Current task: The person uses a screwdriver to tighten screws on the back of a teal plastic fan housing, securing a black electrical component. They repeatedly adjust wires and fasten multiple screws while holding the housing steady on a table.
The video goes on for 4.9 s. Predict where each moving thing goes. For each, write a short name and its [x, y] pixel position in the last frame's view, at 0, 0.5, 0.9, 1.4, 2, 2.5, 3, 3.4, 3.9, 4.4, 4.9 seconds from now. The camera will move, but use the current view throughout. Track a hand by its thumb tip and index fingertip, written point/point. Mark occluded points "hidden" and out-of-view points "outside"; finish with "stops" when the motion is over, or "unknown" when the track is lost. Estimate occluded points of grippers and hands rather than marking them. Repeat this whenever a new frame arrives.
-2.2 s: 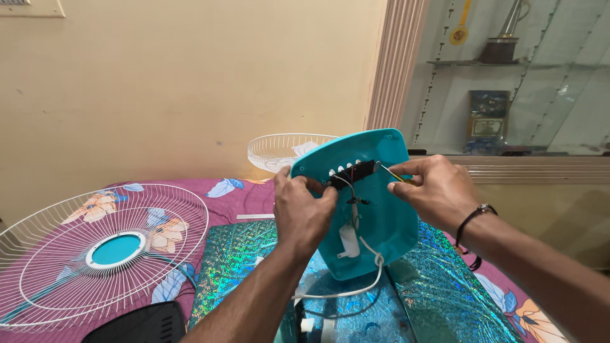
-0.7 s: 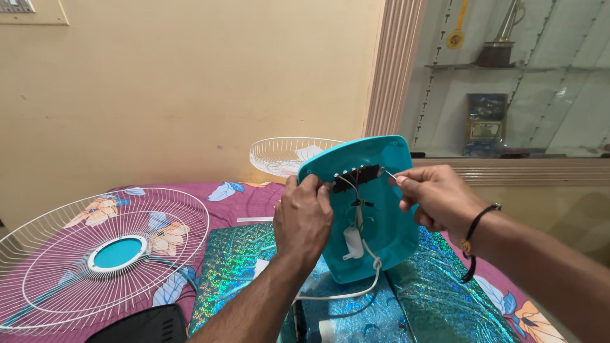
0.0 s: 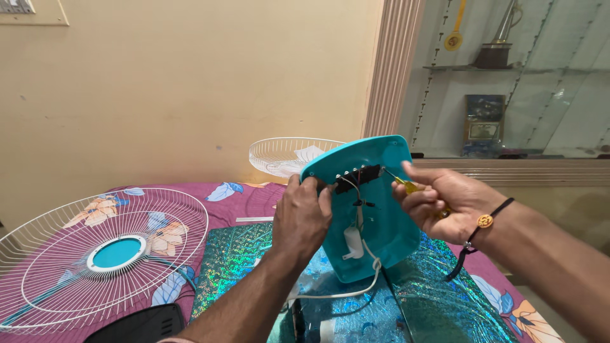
yellow screwdriver: [412, 189] [398, 179] [400, 178] [398, 176] [409, 190] [402, 181] [408, 191] [408, 196] [405, 192] [401, 188] [395, 188]
left hand: [330, 187]/[323, 189] [321, 187]/[317, 185] [324, 186]/[320, 187] [336, 185]/[321, 187] [334, 184]/[320, 187] [337, 185]/[323, 187] [335, 194]/[318, 192] [358, 179]/[334, 119] [365, 192]/[353, 157] [359, 191]/[349, 155] [342, 186]/[348, 156]
right hand: [407, 171]/[401, 184] [396, 179]/[400, 190] [394, 179]/[400, 191] [398, 175]/[396, 190] [410, 175]/[395, 184] [403, 181]/[405, 186] [409, 176]/[395, 192] [407, 180]/[394, 197] [404, 181]/[404, 192] [389, 188]/[399, 195] [384, 191]/[394, 195]

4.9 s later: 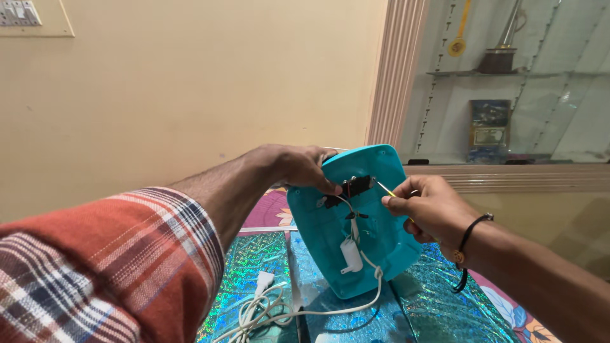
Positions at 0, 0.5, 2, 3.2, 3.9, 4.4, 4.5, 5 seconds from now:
yellow screwdriver: [394, 196] [412, 211] [434, 277] stops
small silver screw: hidden hidden hidden hidden outside outside [599, 338] [437, 289]
left hand: [340, 196]/[345, 165] [346, 194]/[340, 163] outside/[550, 322] outside outside outside [595, 326]/[584, 338] [392, 285]/[400, 290]
right hand: [382, 200]/[392, 204] [409, 219]/[415, 225] outside outside outside outside outside/[595, 342] [460, 298]/[443, 288]

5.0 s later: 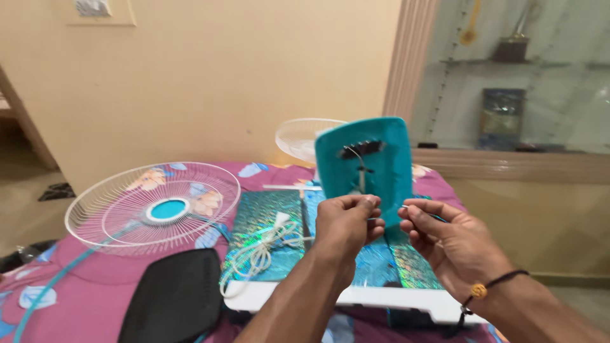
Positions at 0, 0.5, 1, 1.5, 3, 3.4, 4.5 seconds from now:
small silver screw: [404, 206] [412, 214] [540, 316] outside [473, 242] [388, 189] [351, 151]
left hand: [373, 199]/[379, 205] [345, 175]/[347, 172] [464, 246]/[470, 237] [488, 283]/[492, 272] [468, 231]/[462, 217] [329, 147]/[321, 128] [342, 156]/[338, 119]
right hand: [417, 210]/[409, 206] [423, 221]/[417, 214] [554, 326]/[541, 323] outside [484, 248]/[484, 247] [394, 193]/[393, 195] [353, 154]/[356, 153]

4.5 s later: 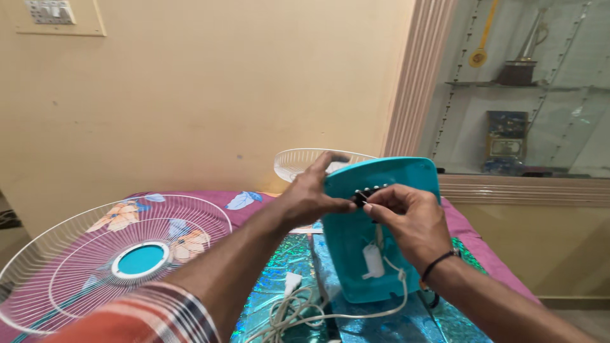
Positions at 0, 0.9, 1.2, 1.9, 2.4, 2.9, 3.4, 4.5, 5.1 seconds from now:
small silver screw: [364, 203] [362, 209] [360, 207] [353, 207] [352, 205] [349, 202] [350, 207] stops
left hand: [353, 209]/[345, 160] [350, 208]/[345, 201] [349, 209]/[342, 203] [338, 209]/[328, 163] [341, 202]/[334, 173] [343, 202]/[332, 173] [341, 207]/[339, 169] [349, 208]/[344, 173] [348, 207]/[343, 171]
right hand: [367, 208]/[370, 204] [366, 213]/[369, 211] [364, 211]/[366, 208] [356, 210]/[360, 206] [355, 210]/[360, 207] [350, 200]/[358, 203] [352, 217]/[367, 213] [359, 212]/[362, 205] [360, 207]/[362, 204]

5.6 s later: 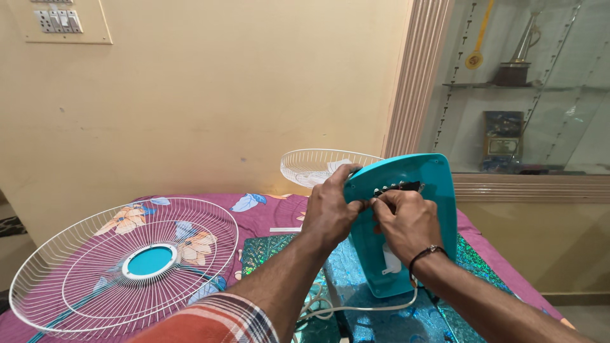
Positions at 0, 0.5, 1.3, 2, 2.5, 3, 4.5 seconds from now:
teal plastic fan housing: [399, 225] [398, 224] [400, 226] [402, 225] [400, 225] [400, 225] [465, 252]
left hand: [368, 201]/[360, 168] [364, 202]/[359, 167] [367, 202]/[360, 170] [367, 204]/[362, 170] [366, 203]/[362, 169] [363, 205]/[353, 168] [421, 317]/[389, 277]
right hand: [374, 198]/[374, 207] [377, 208]/[382, 200] [377, 199]/[377, 206] [379, 209]/[383, 204] [374, 202]/[381, 206] [417, 205]/[420, 224] [494, 329]/[492, 317]

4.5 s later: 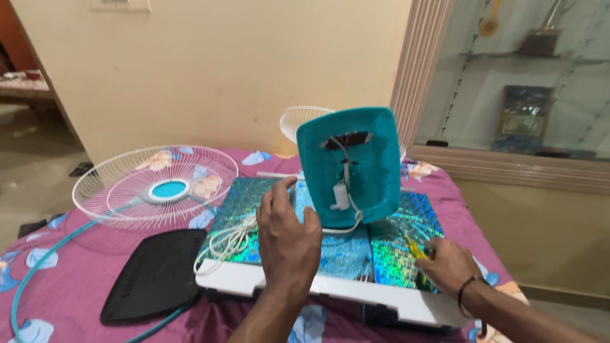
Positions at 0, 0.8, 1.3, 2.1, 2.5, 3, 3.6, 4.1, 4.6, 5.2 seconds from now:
yellow screwdriver: [416, 250] [378, 180] [334, 157] [328, 158] [329, 158] [327, 155] [339, 165] [335, 164] [339, 162] [342, 173]
left hand: [309, 207]/[292, 179] [326, 144]/[333, 114] [324, 158]/[333, 118] stops
right hand: [422, 263]/[427, 257] [378, 184]/[384, 186] [337, 161]/[340, 160] [327, 159]/[333, 159] [328, 158]/[335, 155] [328, 159]/[334, 160] [347, 163]/[330, 163] [335, 165]/[337, 171] [345, 159]/[336, 175] [340, 168]/[340, 173]

